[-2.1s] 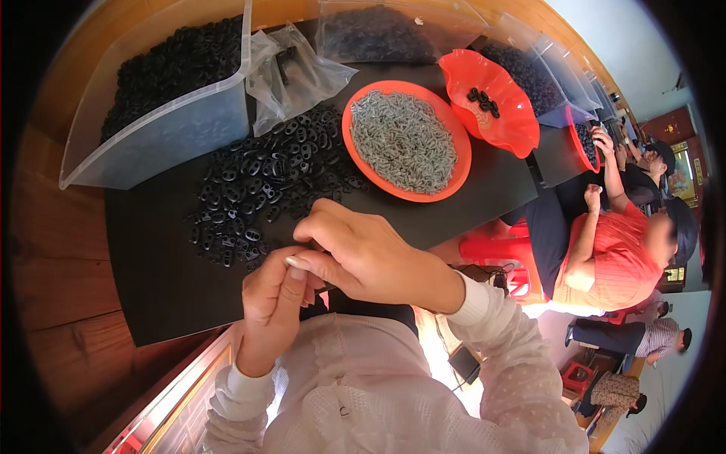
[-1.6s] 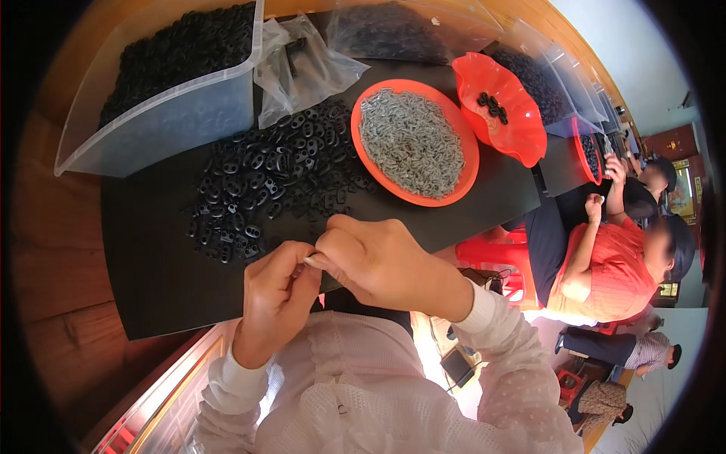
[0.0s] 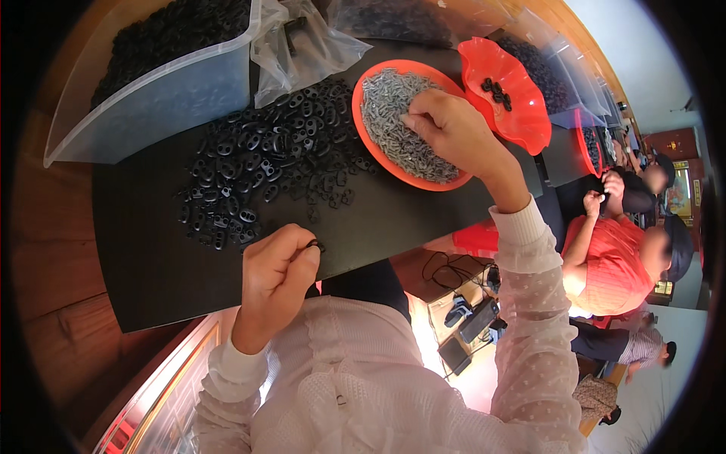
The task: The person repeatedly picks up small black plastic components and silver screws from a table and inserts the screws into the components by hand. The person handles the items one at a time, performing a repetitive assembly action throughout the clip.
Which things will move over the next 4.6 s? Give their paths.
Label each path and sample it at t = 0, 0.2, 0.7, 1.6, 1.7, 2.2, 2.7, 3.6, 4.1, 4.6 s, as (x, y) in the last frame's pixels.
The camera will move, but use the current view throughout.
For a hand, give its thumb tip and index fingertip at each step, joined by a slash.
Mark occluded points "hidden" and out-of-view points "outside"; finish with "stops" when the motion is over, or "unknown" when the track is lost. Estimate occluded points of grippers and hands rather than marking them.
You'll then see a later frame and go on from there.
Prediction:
small black plastic cord-lock plunger: (315, 245) (311, 244) (309, 245) (288, 246) (287, 245) (277, 242) (286, 246) (314, 248) (312, 249) (311, 242)
left hand: (312, 252)/(308, 255) (309, 250)/(309, 256) (306, 252)/(306, 258) (285, 248)/(292, 258) (283, 246)/(292, 258) (274, 241)/(283, 250) (283, 248)/(293, 250) (303, 251)/(314, 254) stops
right hand: (410, 122)/(416, 115) (392, 128)/(403, 122) (420, 122)/(420, 124) (407, 130)/(409, 120) (412, 140)/(411, 133) (411, 127)/(408, 115) (407, 122)/(414, 123) (311, 229)/(344, 233) (302, 237)/(334, 239) (314, 240)/(326, 235)

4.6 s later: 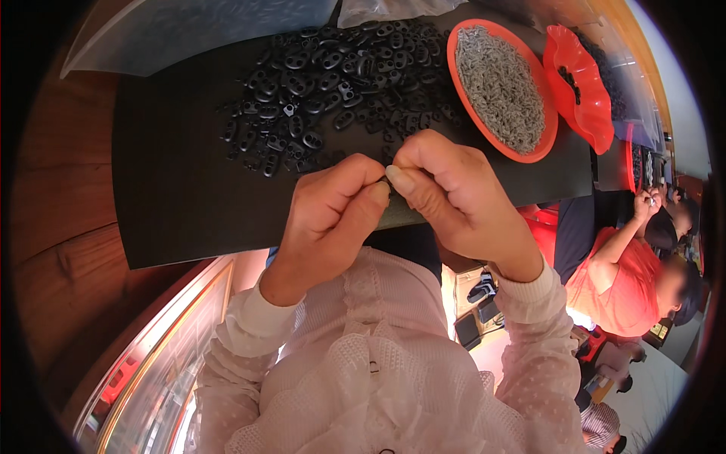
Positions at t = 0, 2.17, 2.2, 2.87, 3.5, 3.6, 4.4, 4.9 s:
small black plastic cord-lock plunger: (386, 183) (381, 202) (381, 201) (388, 204) (389, 199) (390, 199) (386, 191) (389, 187)
black oval two-hole cord-lock housing: hidden (409, 175) (409, 176) (404, 193) (395, 192) (395, 191) (395, 193) (386, 173)
left hand: (379, 190)/(380, 196) (372, 206)/(376, 212) (372, 206)/(376, 212) (377, 206)/(379, 218) (382, 199)/(383, 211) (382, 197)/(385, 209) (381, 194)/(388, 207) (368, 184)/(380, 188)
right hand: (394, 181)/(409, 178) (410, 161)/(422, 172) (411, 163)/(423, 174) (405, 180)/(428, 188) (394, 181)/(426, 188) (395, 181)/(426, 188) (391, 181)/(428, 184) (369, 211)/(379, 152)

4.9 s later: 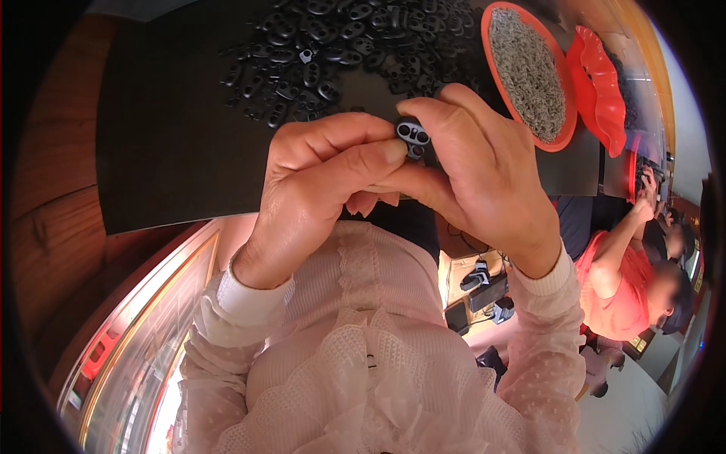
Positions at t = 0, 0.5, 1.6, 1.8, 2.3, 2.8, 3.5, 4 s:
black oval two-hole cord-lock housing: (413, 134) (414, 166) (409, 189) (407, 190) (406, 178) (401, 182) (591, 102) hidden
left hand: (393, 144)/(404, 151) (391, 141)/(393, 176) (393, 171)/(371, 198) (388, 171)/(369, 194) (384, 169)/(370, 200) (378, 168)/(367, 202) (387, 181)/(374, 207) (400, 180)/(381, 201)
right hand: (386, 176)/(409, 109) (389, 197)/(426, 143) (381, 206)/(441, 188) (379, 206)/(435, 186) (380, 211)/(432, 176) (382, 208)/(418, 173) (601, 104)/(583, 105) (670, 236)/(652, 204)

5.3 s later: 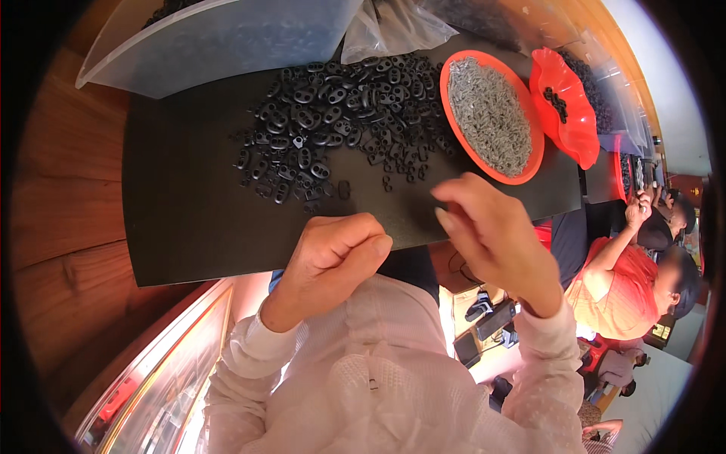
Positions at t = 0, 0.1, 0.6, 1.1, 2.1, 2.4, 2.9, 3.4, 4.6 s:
small black plastic cord-lock plunger: (387, 183) (387, 183) hidden hidden (384, 233) (385, 232) (385, 228) stops
left hand: (382, 242)/(372, 257) (386, 243)/(372, 258) (393, 253)/(365, 264) (390, 247)/(370, 261) (367, 213)/(369, 251) (376, 222)/(372, 252) (375, 237)/(375, 236) (371, 236)/(374, 235) (373, 226)/(375, 236)
right hand: (444, 227)/(444, 196) (424, 208)/(429, 182) (401, 194)/(409, 175) (405, 191)/(409, 185) (373, 242)/(383, 219) (392, 243)/(402, 228) (396, 245)/(410, 237) (392, 237)/(408, 231) (502, 108)/(508, 119)

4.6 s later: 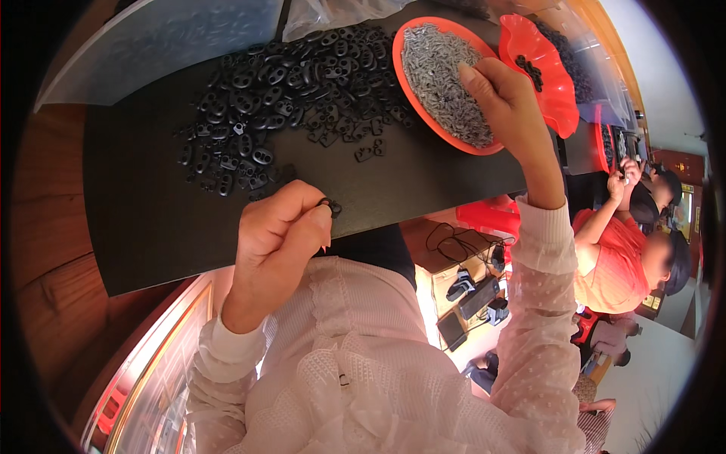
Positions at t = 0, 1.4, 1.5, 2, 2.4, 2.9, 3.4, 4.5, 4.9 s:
small black plastic cord-lock plunger: (330, 208) (326, 200) (326, 201) (321, 202) (324, 207) (322, 203) (329, 205) (340, 218) (341, 220)
small silver spring: hidden (329, 187) (324, 191) hidden hidden hidden hidden (353, 213) (353, 214)
left hand: (322, 211)/(325, 222) (310, 206)/(324, 219) (310, 208)/(323, 218) (314, 210)/(321, 222) (316, 212)/(319, 224) (323, 213)/(324, 217) (326, 212)/(327, 216) (331, 225)/(334, 229) (330, 225)/(334, 229)
right hand: (464, 73)/(472, 85) (327, 178)/(344, 184) (323, 183)/(340, 188) (321, 192)/(337, 204) (328, 202)/(329, 199) (325, 204)/(339, 199) (332, 201)/(343, 195) (333, 124)/(314, 107) (316, 130)/(311, 120)

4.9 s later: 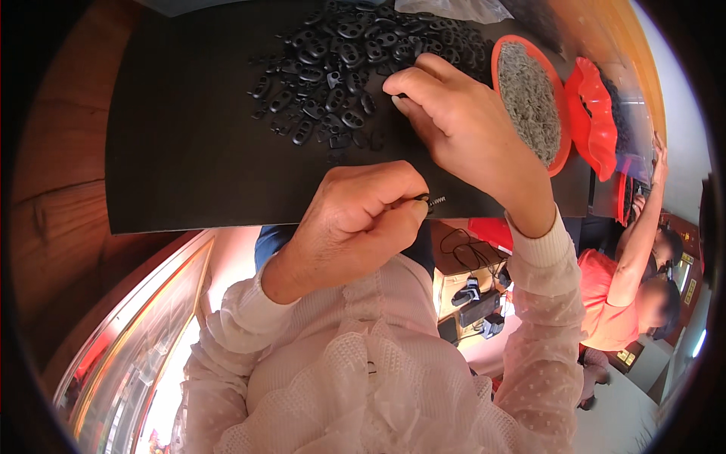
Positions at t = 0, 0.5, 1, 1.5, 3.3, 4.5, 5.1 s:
small black plastic cord-lock plunger: (424, 203) (426, 206) (423, 204) (414, 197) (427, 187) hidden hidden
small silver spring: (438, 201) (439, 203) (436, 200) (426, 191) hidden hidden hidden
black oval two-hole cord-lock housing: (399, 95) (385, 104) (388, 106) (450, 153) (437, 182) (431, 180) (424, 200)
left hand: (412, 206)/(414, 210) (411, 212)/(411, 211) (408, 206)/(413, 212) (403, 198)/(409, 202) (417, 185)/(419, 199) (410, 180)/(420, 193) (412, 185)/(406, 209)
right hand: (409, 107)/(409, 96) (400, 116)/(393, 89) (401, 113)/(404, 98) (458, 138)/(452, 151) (440, 166)/(441, 172) (406, 209)/(438, 165) (406, 213)/(451, 191)

